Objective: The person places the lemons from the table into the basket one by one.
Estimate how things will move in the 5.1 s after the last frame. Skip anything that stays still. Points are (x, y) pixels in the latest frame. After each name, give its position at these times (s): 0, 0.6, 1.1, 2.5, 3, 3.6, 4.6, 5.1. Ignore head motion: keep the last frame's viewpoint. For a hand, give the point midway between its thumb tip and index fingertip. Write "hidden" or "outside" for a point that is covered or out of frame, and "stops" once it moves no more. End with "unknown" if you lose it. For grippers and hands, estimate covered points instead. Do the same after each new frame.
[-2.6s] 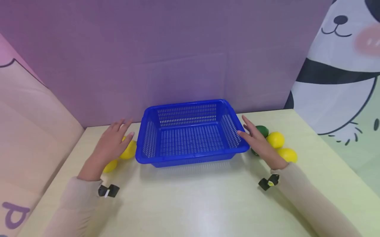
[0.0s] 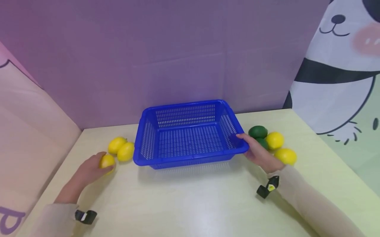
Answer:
yellow lemon: (107, 163) (107, 163) (104, 156) (125, 126) (137, 123) (151, 117) (164, 112) (166, 116)
left hand: (111, 160) (111, 160) (108, 153) (130, 122) (142, 118) (155, 113) (169, 109) (170, 113)

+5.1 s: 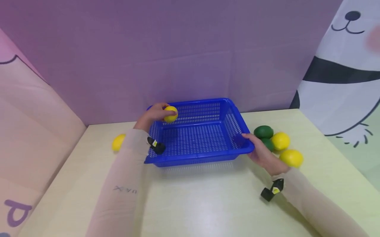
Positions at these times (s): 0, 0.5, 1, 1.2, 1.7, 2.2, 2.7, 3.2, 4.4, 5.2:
yellow lemon: (170, 114) (170, 119) (168, 128) (168, 131) (167, 133) stops
left hand: (175, 111) (174, 118) (173, 127) (173, 129) (173, 131) (173, 130) (172, 121) (160, 114) (128, 122) (123, 135)

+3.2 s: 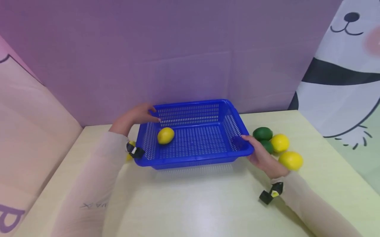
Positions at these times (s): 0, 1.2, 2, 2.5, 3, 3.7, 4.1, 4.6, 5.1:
yellow lemon: (118, 144) (118, 144) (118, 144) (118, 144) (118, 144) (117, 143) (116, 142) (114, 139) (112, 137)
left hand: (158, 115) (126, 124) (121, 137) (125, 139) (126, 139) (124, 138) (122, 135) (120, 133) (117, 130)

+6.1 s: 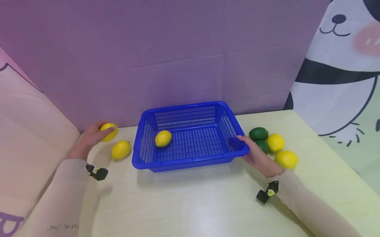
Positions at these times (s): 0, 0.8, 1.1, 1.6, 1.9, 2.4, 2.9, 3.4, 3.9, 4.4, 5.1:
yellow lemon: (108, 132) (116, 120) (121, 117) (133, 111) (139, 109) (150, 107) (161, 106) (171, 108) (176, 109) (176, 111) (182, 120)
left hand: (113, 125) (121, 114) (127, 110) (138, 105) (145, 103) (155, 101) (167, 101) (177, 103) (183, 104) (183, 106) (189, 117)

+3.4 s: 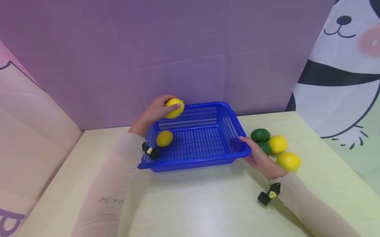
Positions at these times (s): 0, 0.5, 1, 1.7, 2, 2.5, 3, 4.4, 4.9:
yellow lemon: (174, 108) (179, 109) (179, 111) (185, 120) (186, 124) (187, 129) (186, 135) (185, 145) (185, 145)
left hand: (179, 103) (185, 104) (185, 106) (190, 117) (192, 121) (193, 127) (193, 133) (193, 131) (195, 124)

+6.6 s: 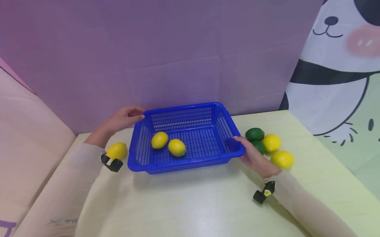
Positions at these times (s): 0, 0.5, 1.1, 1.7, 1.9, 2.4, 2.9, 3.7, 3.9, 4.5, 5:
yellow lemon: (117, 152) (117, 152) (117, 152) (117, 152) (118, 152) (118, 152) (118, 150) (119, 145) (119, 141) (120, 131) (123, 127)
left hand: (145, 114) (132, 119) (126, 131) (125, 144) (125, 146) (126, 148) (125, 146) (127, 140) (127, 137) (128, 127) (133, 122)

